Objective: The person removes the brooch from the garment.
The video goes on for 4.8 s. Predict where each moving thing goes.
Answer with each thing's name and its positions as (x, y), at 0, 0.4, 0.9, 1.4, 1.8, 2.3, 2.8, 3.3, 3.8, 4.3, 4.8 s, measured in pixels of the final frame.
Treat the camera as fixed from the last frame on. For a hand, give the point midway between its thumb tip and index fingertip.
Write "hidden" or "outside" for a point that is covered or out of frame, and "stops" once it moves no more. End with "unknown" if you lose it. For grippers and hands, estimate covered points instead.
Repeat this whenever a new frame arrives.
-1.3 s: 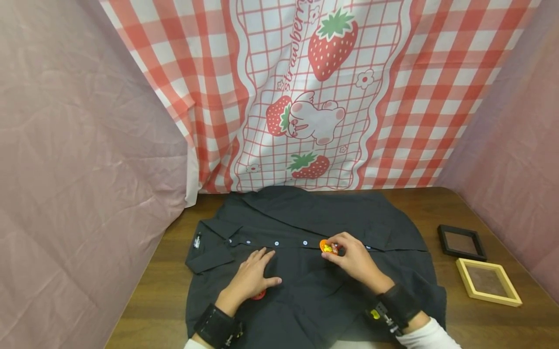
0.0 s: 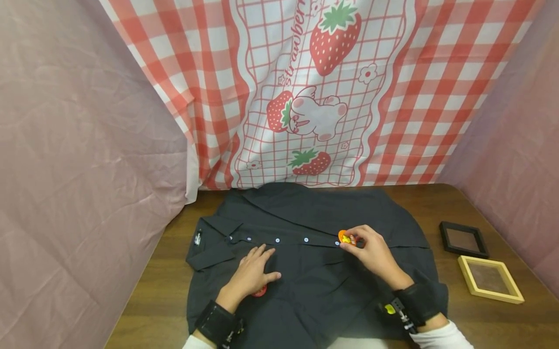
orange round brooch: (345, 237) (350, 236) (355, 236) (362, 234) (366, 235) (373, 233) (382, 232) (392, 229) (401, 228) (408, 228) (416, 224)
right hand: (347, 240) (352, 238) (357, 239) (365, 236) (369, 237) (376, 236) (384, 233) (394, 231) (403, 230) (410, 229) (417, 226)

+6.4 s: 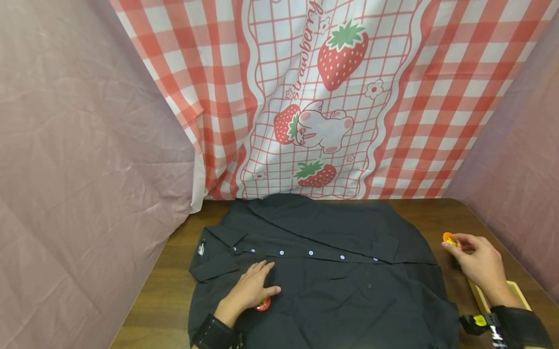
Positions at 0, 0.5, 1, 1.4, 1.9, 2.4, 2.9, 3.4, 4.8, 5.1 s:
orange round brooch: (449, 239) (453, 239) (458, 240) (463, 239) (466, 241) (468, 244) (469, 247) (467, 247) (465, 251) (464, 251)
right hand: (450, 240) (454, 240) (458, 239) (463, 239) (467, 241) (471, 244) (472, 246) (471, 245) (471, 251) (469, 253)

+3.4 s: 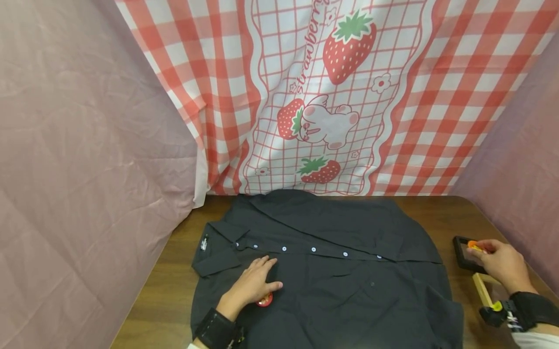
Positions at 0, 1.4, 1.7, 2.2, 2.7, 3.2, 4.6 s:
orange round brooch: (474, 246) (472, 250) (472, 250) (472, 251) (472, 253) (474, 255) (479, 257)
right hand: (478, 245) (477, 251) (476, 253) (476, 255) (477, 253) (481, 249) (472, 231)

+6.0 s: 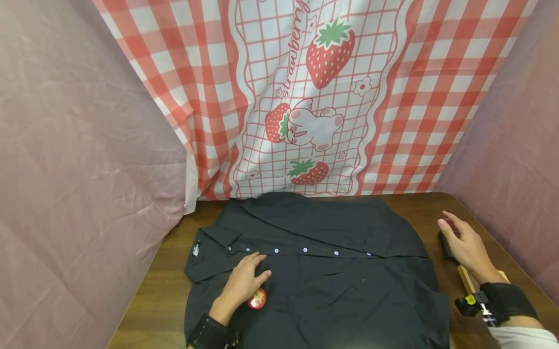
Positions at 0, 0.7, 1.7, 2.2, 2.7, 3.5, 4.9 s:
right hand: (445, 216) (440, 218) (422, 215) (412, 214) (403, 218) (391, 220) (379, 224)

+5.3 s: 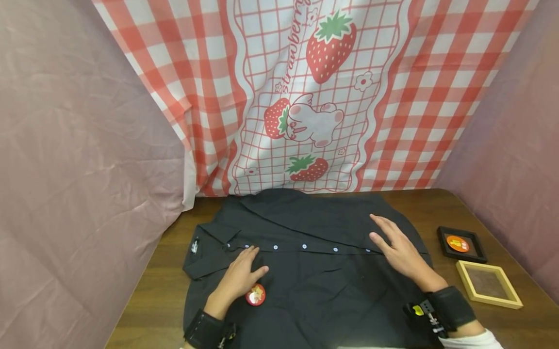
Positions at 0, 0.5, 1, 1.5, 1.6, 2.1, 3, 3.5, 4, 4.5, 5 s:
right hand: (374, 224) (369, 226) (364, 226) (354, 229) (351, 230) (342, 235) (327, 247) (320, 250) (316, 252) (309, 257) (303, 262)

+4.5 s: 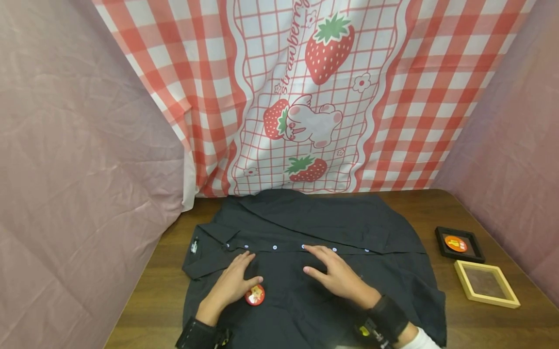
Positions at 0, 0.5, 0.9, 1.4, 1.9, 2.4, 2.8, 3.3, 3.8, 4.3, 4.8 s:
left hand: (264, 266) (264, 267) (263, 268) (262, 271) (260, 274) (260, 279) (259, 282) (258, 284) (254, 286) stops
right hand: (308, 256) (302, 261) (296, 264) (291, 268) (285, 272) (276, 277) (272, 281) (264, 286) (258, 291) stops

